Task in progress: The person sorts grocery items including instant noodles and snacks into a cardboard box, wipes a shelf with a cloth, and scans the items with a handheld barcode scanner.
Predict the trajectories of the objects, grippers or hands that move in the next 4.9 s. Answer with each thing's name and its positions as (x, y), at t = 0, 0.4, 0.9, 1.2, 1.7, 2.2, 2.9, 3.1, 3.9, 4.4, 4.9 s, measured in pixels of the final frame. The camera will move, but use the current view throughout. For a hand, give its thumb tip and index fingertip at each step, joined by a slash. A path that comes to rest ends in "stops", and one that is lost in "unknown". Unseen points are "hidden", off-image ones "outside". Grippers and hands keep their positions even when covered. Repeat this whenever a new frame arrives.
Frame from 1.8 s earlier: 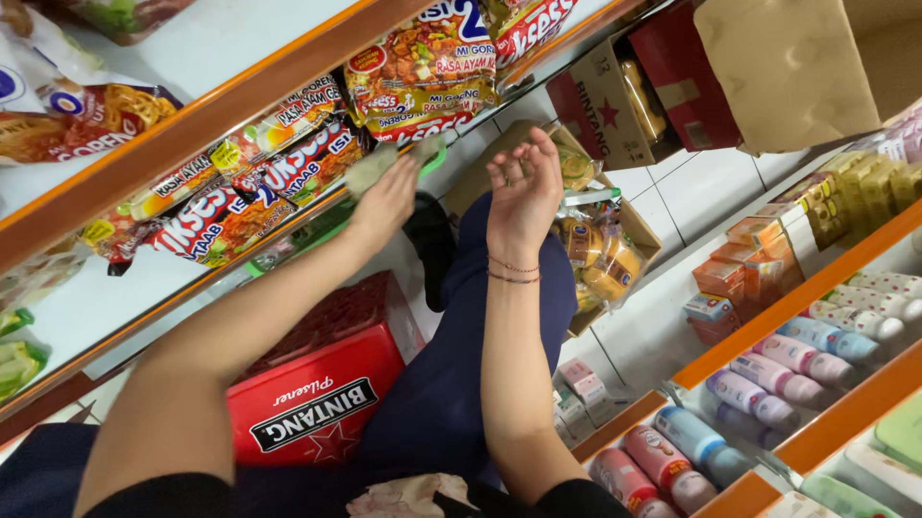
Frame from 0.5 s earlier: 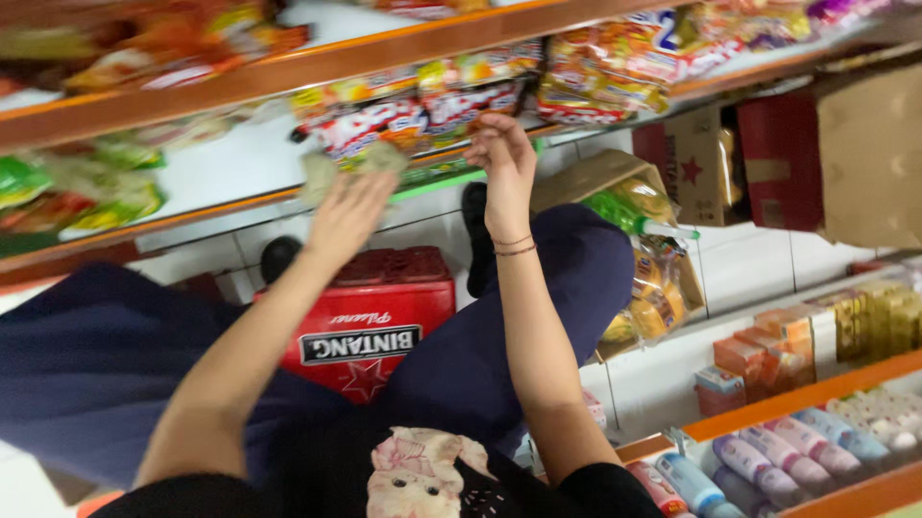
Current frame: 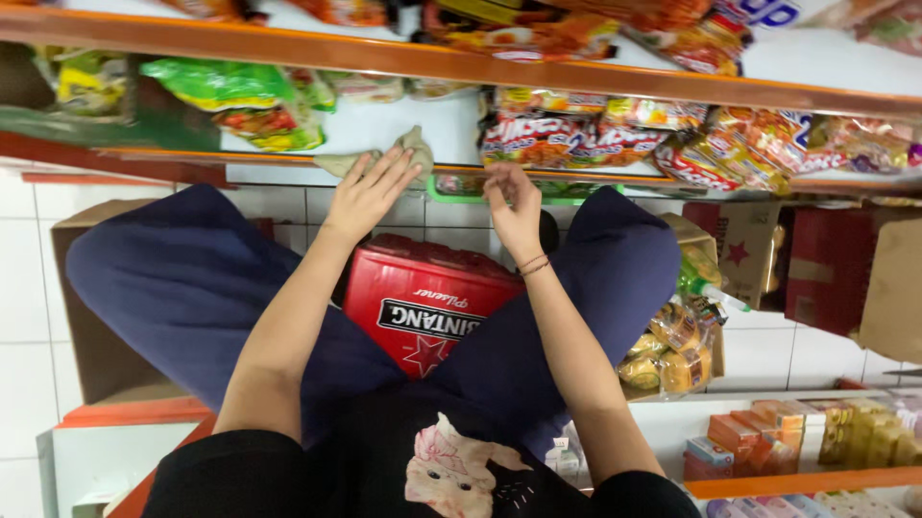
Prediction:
pale green cloth: (386, 157) (316, 162) (376, 157) (431, 155) (367, 157) (437, 161) (246, 213) (261, 281) outside outside outside
left hand: (392, 186)/(415, 161) (343, 196)/(349, 148) (397, 200)/(395, 161) (456, 186)/(455, 162) (393, 192)/(389, 160) (441, 195)/(451, 167) (295, 231)/(285, 187) (317, 257)/(272, 239) outside outside (158, 376)/(152, 364)
right hand: (491, 183)/(489, 171) (459, 205)/(463, 163) (461, 217)/(460, 171) (459, 216)/(466, 176) (468, 218)/(462, 175) (465, 218)/(461, 178) (435, 235)/(439, 195) (401, 241)/(398, 212) (145, 375)/(142, 368) (186, 340)/(186, 339) (202, 334)/(206, 314)

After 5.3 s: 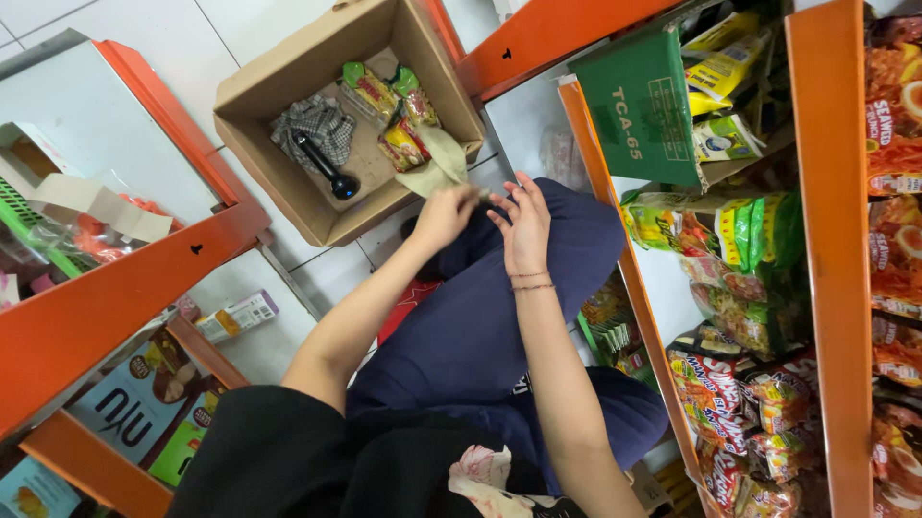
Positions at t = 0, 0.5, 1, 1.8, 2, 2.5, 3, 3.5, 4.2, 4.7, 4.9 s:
pale green cloth: (436, 165) (476, 180) (557, 177) stops
black and white checkered cloth: (316, 132) (316, 132) (316, 132) (325, 162) (347, 157) (481, 197) outside outside outside outside outside
left hand: (470, 202)/(474, 195) (474, 207)/(456, 159) (408, 196)/(397, 185) (363, 221)/(348, 207) (356, 211)/(348, 210) (384, 248)/(371, 250) (563, 301)/(576, 273) (731, 361)/(815, 360) (763, 323)/(798, 320) (730, 296)/(784, 294) (745, 318)/(794, 299)
right hand: (519, 192)/(517, 174) (500, 204)/(505, 184) (442, 210)/(443, 191) (415, 243)/(414, 227) (414, 246)/(412, 230) (453, 233)/(453, 213) (605, 272)/(620, 244) (761, 380)/(769, 356) (771, 407)/(780, 395) (741, 365)/(794, 361) (728, 361)/(784, 357)

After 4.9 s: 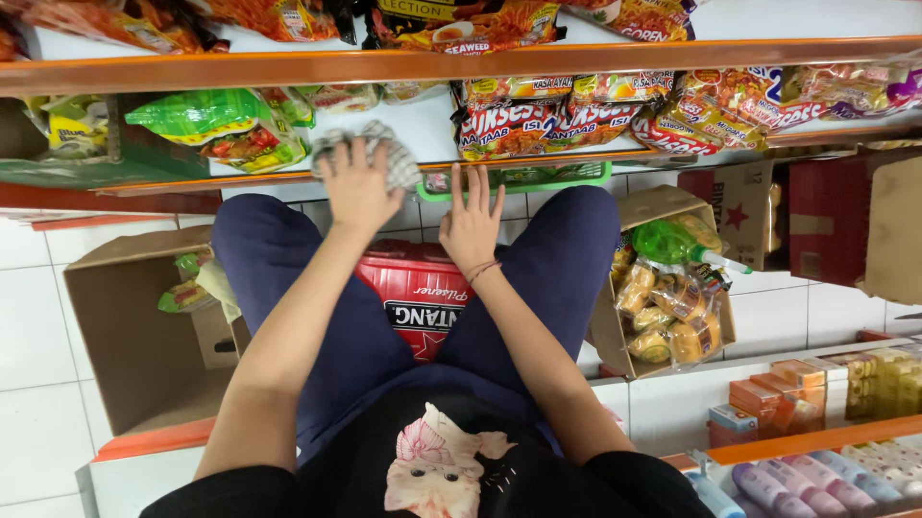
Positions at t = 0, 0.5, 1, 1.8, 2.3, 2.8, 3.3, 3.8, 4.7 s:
black and white checkered cloth: (366, 155) (343, 162) (401, 174) (268, 197) (184, 224) (127, 243) (219, 217) (254, 203) (239, 209)
left hand: (397, 191)/(382, 145) (361, 197)/(381, 175) (423, 190)/(434, 176) (291, 211)/(301, 193) (215, 232)/(222, 216) (162, 239)/(152, 224) (261, 231)/(249, 200) (302, 219)/(285, 198) (279, 237)/(275, 212)
right hand: (452, 216)/(459, 167) (449, 230)/(456, 175) (444, 233)/(449, 182) (349, 255)/(331, 194) (310, 274)/(290, 221) (308, 270)/(298, 227) (302, 259)/(294, 221) (333, 239)/(320, 221) (291, 217)/(263, 169)

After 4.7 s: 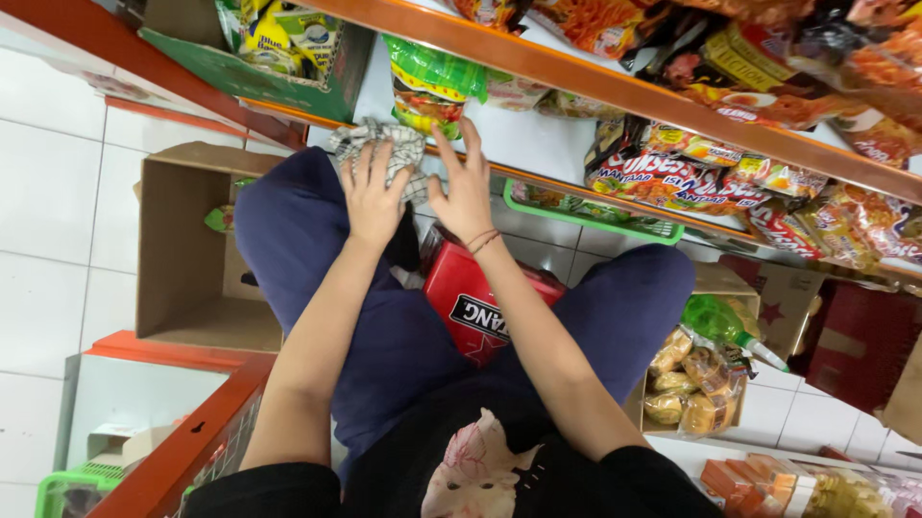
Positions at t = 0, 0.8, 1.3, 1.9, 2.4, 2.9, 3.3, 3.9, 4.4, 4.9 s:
black and white checkered cloth: (380, 155) (452, 166) (465, 168) (491, 158) (585, 185) (640, 205) (699, 218) (733, 232) (754, 241) (789, 259)
left hand: (397, 194)/(409, 169) (462, 199)/(491, 186) (462, 203)/(495, 188) (500, 179)/(514, 164) (586, 205)/(604, 191) (639, 223)/(658, 213) (696, 233)/(718, 225) (733, 248)/(757, 238) (751, 255)/(777, 247) (777, 302)/(791, 291)
right hand: (433, 181)/(434, 127) (506, 220)/(510, 178) (512, 218)/(511, 188) (571, 214)/(576, 186) (766, 247)/(774, 230) (797, 274)/(798, 260) (835, 285)/(835, 270) (846, 289)/(849, 275) (845, 297)/(846, 283) (855, 295)/(855, 279)

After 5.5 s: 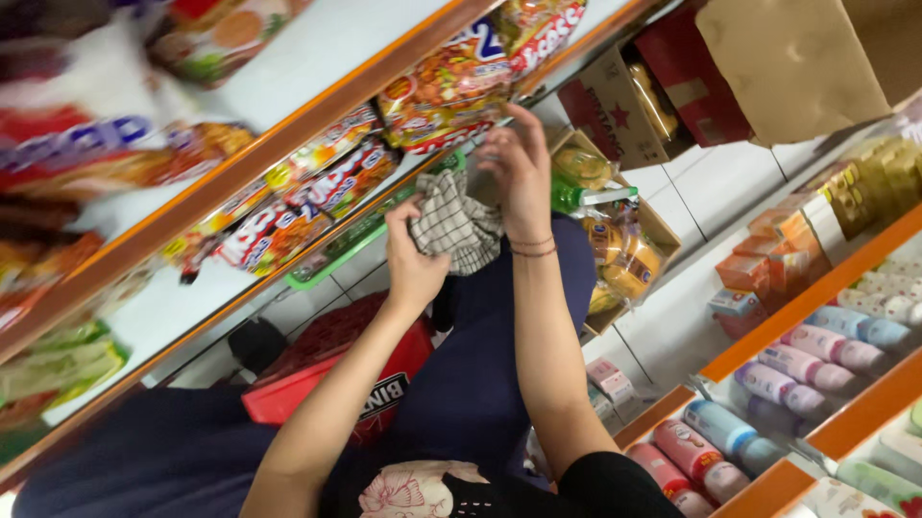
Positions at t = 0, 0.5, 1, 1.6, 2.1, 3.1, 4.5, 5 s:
black and white checkered cloth: (455, 222) outside outside outside outside outside outside outside
left hand: (440, 245)/(417, 214) (304, 337)/(256, 334) (192, 503)/(132, 504) outside outside outside outside outside
right hand: (506, 138)/(509, 109) (327, 304)/(299, 270) (204, 455)/(184, 393) outside outside outside outside outside

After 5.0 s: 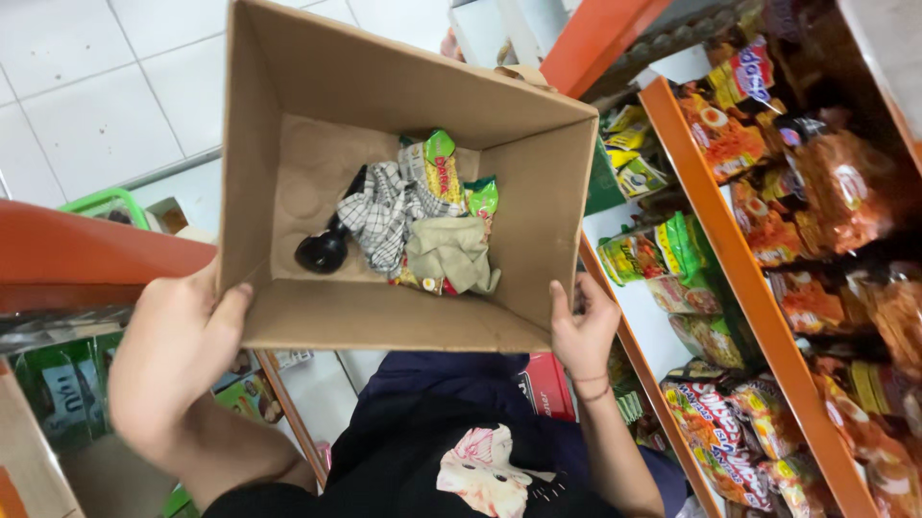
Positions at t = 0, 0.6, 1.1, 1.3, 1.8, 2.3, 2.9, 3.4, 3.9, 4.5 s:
large open cardboard box: (403, 187) (443, 222) (545, 238) (557, 257) (594, 273) (605, 307) (600, 400) (650, 475) (641, 461) (647, 434)
left hand: (244, 286)/(248, 266) (258, 290)/(249, 275) (354, 202)/(318, 211) (403, 191)/(346, 196) (499, 178)/(462, 172) (557, 183)/(525, 171) (492, 308)/(488, 305) (572, 351)/(578, 337) (589, 335)/(632, 319) (650, 366)/(724, 369)
right hand: (554, 280)/(559, 289) (674, 368)/(682, 382) (711, 461)/(717, 451) (704, 474)/(712, 462) (716, 507)/(720, 501) outside outside outside outside outside

